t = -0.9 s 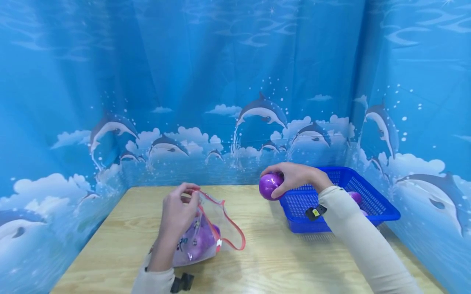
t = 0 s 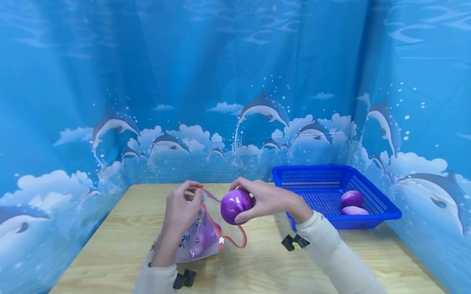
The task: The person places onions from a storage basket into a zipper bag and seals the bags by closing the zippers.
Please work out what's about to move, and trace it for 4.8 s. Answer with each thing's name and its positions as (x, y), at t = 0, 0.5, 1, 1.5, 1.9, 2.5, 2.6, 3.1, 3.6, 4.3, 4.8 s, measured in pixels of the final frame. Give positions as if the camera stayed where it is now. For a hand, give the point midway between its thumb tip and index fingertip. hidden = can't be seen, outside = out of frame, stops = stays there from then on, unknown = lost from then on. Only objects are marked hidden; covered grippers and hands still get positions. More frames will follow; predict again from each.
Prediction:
dark purple onion: (236, 207) (229, 214) (226, 215) (225, 214) (217, 218) (223, 226) stops
purple and white onion: (352, 200) (352, 200) (352, 200) (352, 200) (352, 200) (352, 200) (352, 200) (352, 200) (352, 200) (346, 199) (333, 199)
right hand: (231, 205) (222, 215) (221, 215) (221, 215) (218, 208) (239, 201) (248, 199) (300, 183) (336, 185) (344, 194) (329, 192)

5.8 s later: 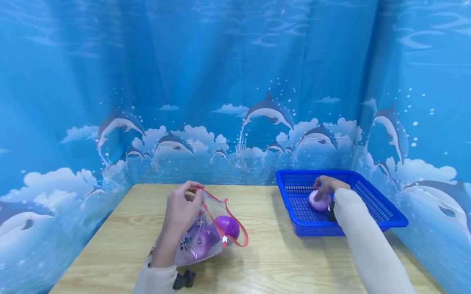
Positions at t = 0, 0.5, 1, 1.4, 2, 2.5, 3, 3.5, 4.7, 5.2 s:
purple and white onion: (319, 200) (317, 196) (309, 188) (303, 185) (283, 181) (260, 188) (231, 207) (223, 210) (207, 215) (207, 215)
right hand: (315, 195) (312, 191) (303, 183) (297, 180) (277, 177) (253, 185) (227, 203) (221, 209) (220, 218) (250, 199)

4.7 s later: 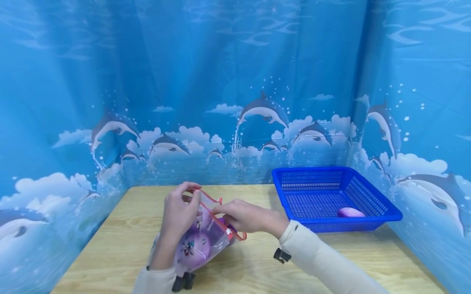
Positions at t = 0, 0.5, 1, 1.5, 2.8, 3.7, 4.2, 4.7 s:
pale purple onion: (351, 214) (351, 214) (351, 214) (351, 214) (313, 209) (305, 200) (294, 190) (267, 187)
right hand: (216, 218) (245, 198) (302, 196) (325, 200) (310, 199) (300, 197) (288, 187) (262, 185)

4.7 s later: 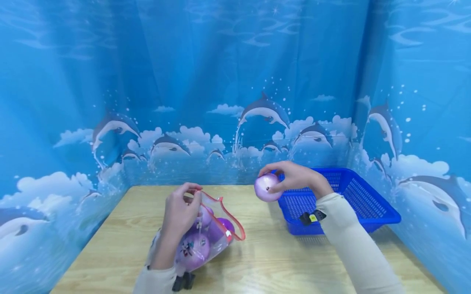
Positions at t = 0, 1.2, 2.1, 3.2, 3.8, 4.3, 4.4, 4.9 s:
clear zipper bag with red seal: (204, 233) (204, 233) (205, 234) (227, 215) (233, 212) (233, 214) stops
pale purple onion: (268, 187) (206, 223) (208, 224) (227, 219) (233, 209) (233, 211) stops
left hand: (200, 191) (200, 190) (204, 193) (189, 192) (190, 183) (189, 183) (189, 183) (187, 186)
right hand: (263, 185) (217, 214) (223, 210) (257, 172) (262, 163) (195, 182) (191, 184) (193, 185)

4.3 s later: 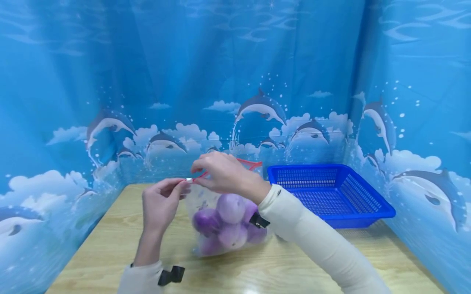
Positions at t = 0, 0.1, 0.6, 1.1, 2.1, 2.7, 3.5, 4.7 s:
clear zipper bag with red seal: (230, 211) (229, 211) (228, 213) (218, 215) (217, 212) (219, 208) (229, 218) (229, 219)
pale purple onion: (231, 208) (231, 209) (232, 211) (221, 206) (220, 201) (218, 191) (228, 195) (229, 194)
left hand: (187, 181) (186, 181) (184, 184) (165, 183) (187, 204) (193, 208) (205, 210) (207, 210)
right hand: (193, 179) (188, 182) (191, 183) (230, 177) (249, 188) (243, 196) (249, 196) unknown

